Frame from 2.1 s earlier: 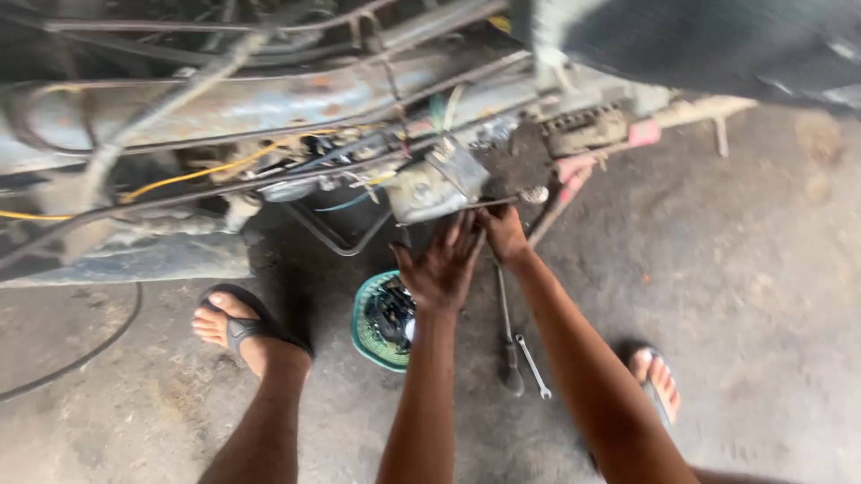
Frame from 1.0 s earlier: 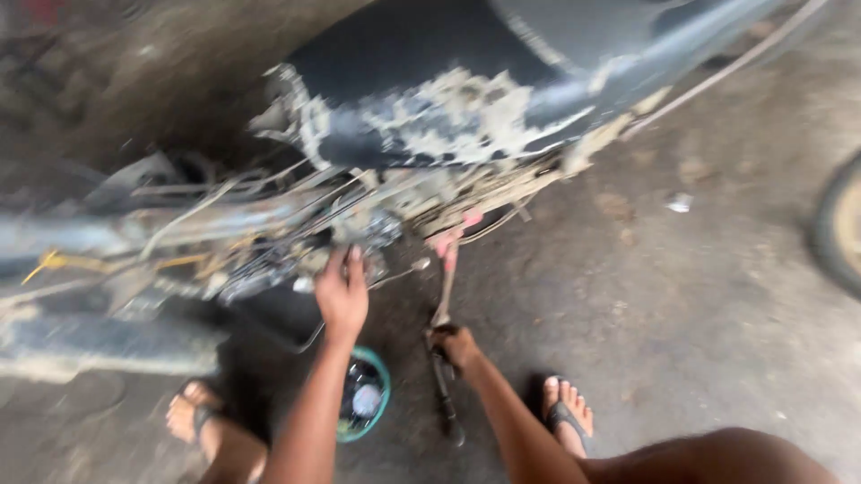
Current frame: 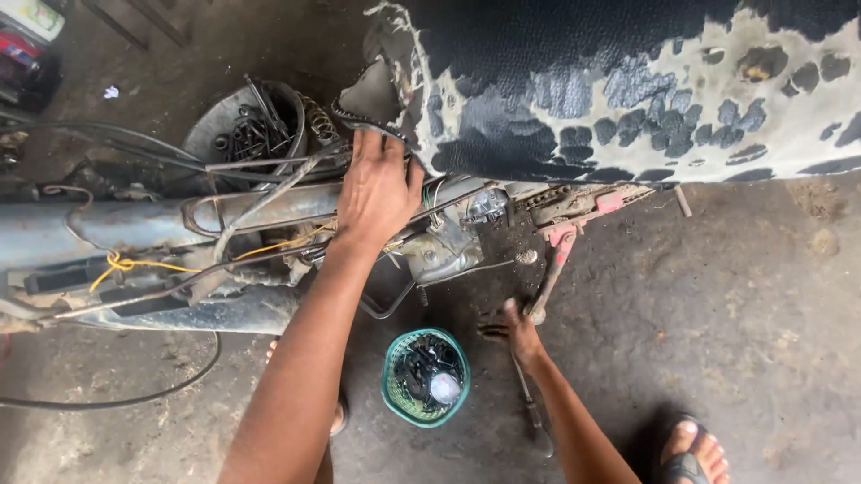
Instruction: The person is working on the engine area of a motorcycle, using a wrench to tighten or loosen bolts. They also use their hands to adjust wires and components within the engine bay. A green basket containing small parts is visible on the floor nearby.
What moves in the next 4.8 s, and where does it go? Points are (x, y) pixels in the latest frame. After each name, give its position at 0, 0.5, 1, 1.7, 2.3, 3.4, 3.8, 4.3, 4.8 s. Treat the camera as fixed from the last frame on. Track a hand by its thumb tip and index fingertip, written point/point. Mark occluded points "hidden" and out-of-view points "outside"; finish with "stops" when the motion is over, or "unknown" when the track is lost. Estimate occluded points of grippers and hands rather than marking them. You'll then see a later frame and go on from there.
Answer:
small silver combination wrench: (492, 324) (500, 255) (503, 242) hidden hidden hidden (482, 277) hidden hidden
left hand: (413, 164)/(402, 153) (412, 176)/(398, 175) (415, 178)/(405, 183) (404, 186)/(401, 195) (403, 176)/(407, 190) (408, 170)/(406, 182) (405, 182)/(403, 192) (415, 161)/(410, 172) (411, 187)/(407, 187)
right hand: (504, 296)/(491, 308) (488, 259)/(490, 259) (488, 242)/(498, 262) (488, 261)/(480, 258) (481, 258)/(474, 263) (476, 270)/(471, 270) (477, 265)/(468, 261) (476, 259)/(470, 266) (470, 259)/(468, 264)

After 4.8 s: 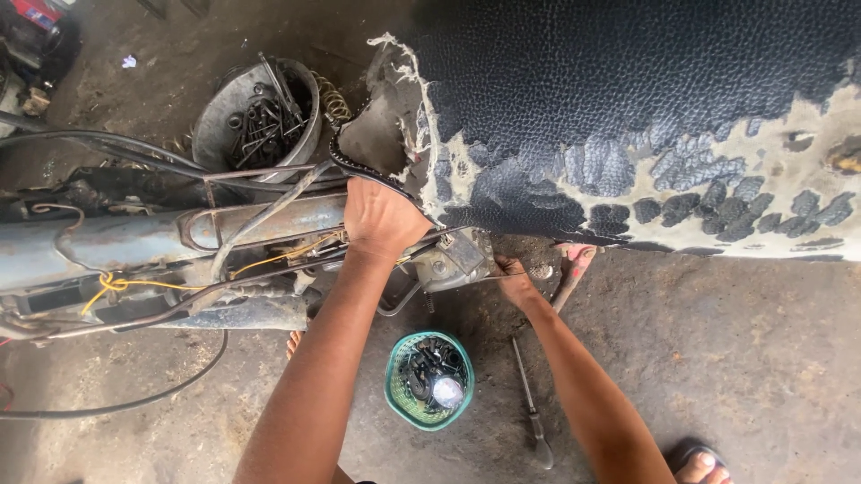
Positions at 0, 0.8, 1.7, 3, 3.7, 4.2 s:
small silver combination wrench: hidden (497, 278) (491, 301) (498, 285) stops
left hand: (421, 202)/(416, 200) (428, 199)/(409, 198) (436, 187)/(413, 178) (435, 187)/(416, 172) (442, 175)/(414, 171) (445, 175)/(408, 171)
right hand: (481, 263)/(478, 267) (494, 268)/(490, 280) (506, 301)/(493, 294) (488, 264)/(481, 268) (493, 282)/(489, 282) (493, 286)/(490, 308)

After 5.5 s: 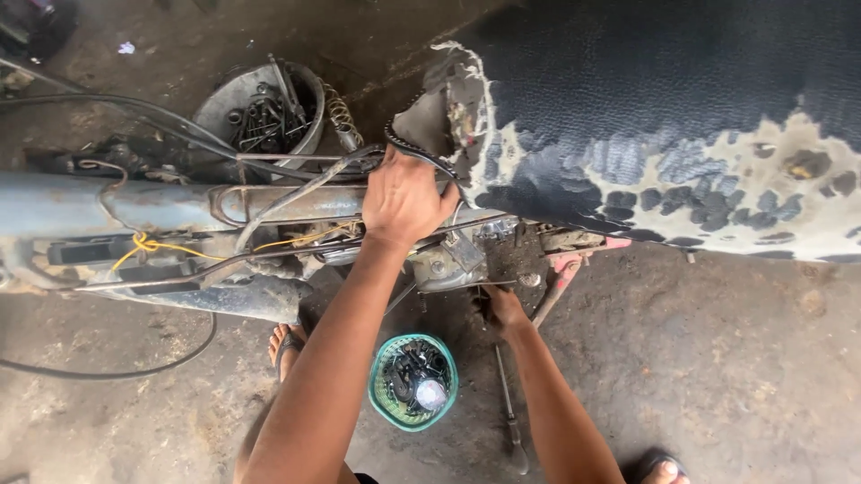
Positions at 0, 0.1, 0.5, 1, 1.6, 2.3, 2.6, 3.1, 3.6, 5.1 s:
small silver combination wrench: (482, 301) (483, 301) (481, 299) (478, 296) (475, 293) (470, 293) (472, 295) (492, 287) (484, 291) (481, 294)
left hand: (447, 190)/(432, 171) (448, 187)/(428, 171) (455, 181)/(431, 157) (459, 181)/(431, 165) (455, 177)/(435, 163) (456, 172)/(434, 158) (467, 165)/(430, 163) (470, 165)/(434, 149) (468, 166)/(430, 160) (471, 165)/(435, 149)
right hand: (476, 279)/(475, 285) (482, 277)/(478, 277) (482, 278)/(477, 281) (487, 284)/(487, 279) (464, 296)/(472, 300) (467, 289)/(473, 304) (462, 301)/(467, 314) (491, 292)/(488, 295) (482, 292)/(476, 281) (479, 308)/(476, 312)

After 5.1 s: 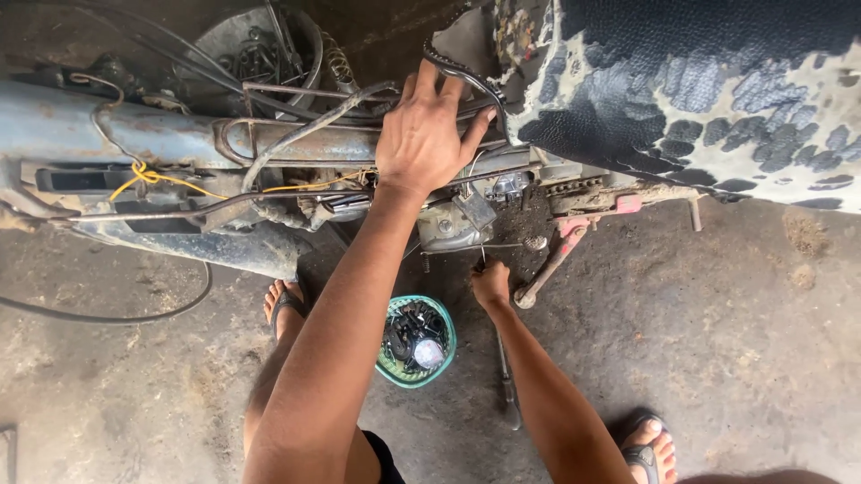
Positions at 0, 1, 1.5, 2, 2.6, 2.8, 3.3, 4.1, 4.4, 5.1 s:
small silver combination wrench: (483, 258) (483, 259) (483, 257) (481, 260) (490, 298) stops
left hand: (494, 112)/(455, 94) (477, 124)/(449, 112) (476, 126)/(448, 113) (468, 131)/(446, 121) (484, 113)/(451, 100) (483, 114)/(449, 108) (490, 114)/(457, 96) (492, 111)/(459, 88) stops
right hand: (479, 273)/(477, 276) (478, 274)/(476, 274) (479, 270)/(477, 274) (476, 268)/(475, 273) (533, 235)/(538, 248) (536, 235)/(537, 242) (536, 234)/(538, 232) (545, 234)/(540, 237) (545, 238)/(540, 235) (532, 236)/(538, 238)

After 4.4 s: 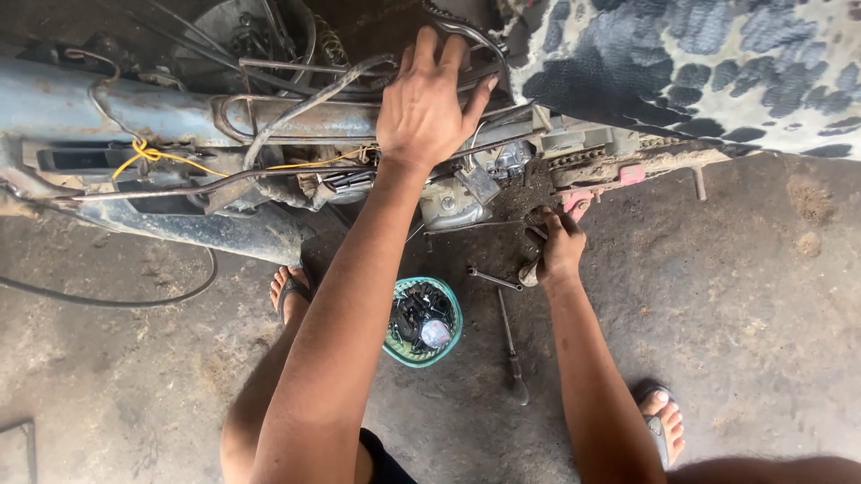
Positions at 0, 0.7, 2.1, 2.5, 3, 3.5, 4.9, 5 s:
long ratchet wrench with dark grip: (511, 346) (511, 346) (511, 346) (494, 340) (433, 257) (408, 267) (403, 242) (402, 241)
left hand: (491, 80)/(457, 57) (493, 78)/(457, 59) (404, 243)/(403, 242) (431, 234)/(430, 233) (423, 232)/(428, 238) (417, 231)/(434, 246) (428, 232)/(449, 239) (430, 232)/(450, 243)
right hand: (547, 213)/(541, 210) (533, 212)/(539, 213) (495, 293)/(499, 298) (501, 358)/(506, 338) (490, 269)/(471, 259) (458, 296)/(446, 271) (448, 226)/(455, 241) (456, 251)/(467, 266)

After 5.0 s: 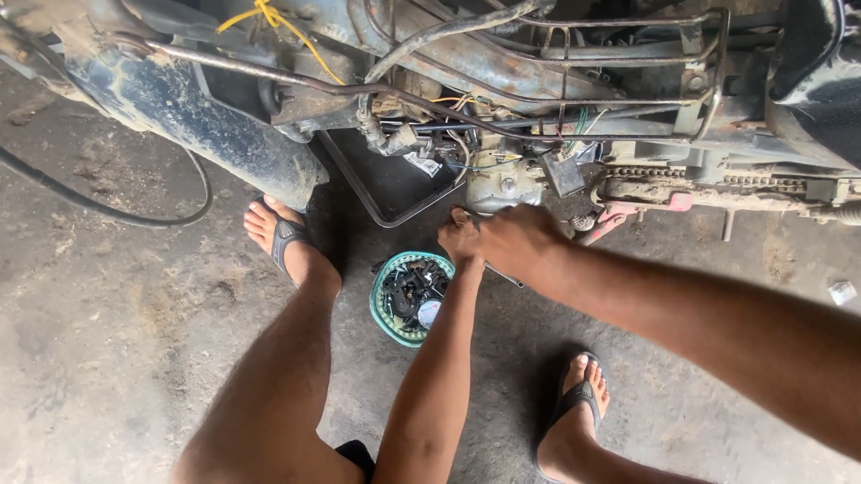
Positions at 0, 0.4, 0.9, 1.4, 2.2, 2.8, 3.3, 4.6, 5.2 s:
long ratchet wrench with dark grip: (476, 216) (494, 242) (490, 215) (489, 214) (491, 217) (527, 287) (501, 338) stops
right hand: (512, 239)/(522, 258) (518, 277)/(512, 261) (537, 219)/(549, 229) (537, 208)/(548, 220) (536, 196)/(556, 213) (526, 299)/(538, 283) (580, 251)/(597, 218) (596, 227)/(597, 219) (594, 223)/(594, 219)

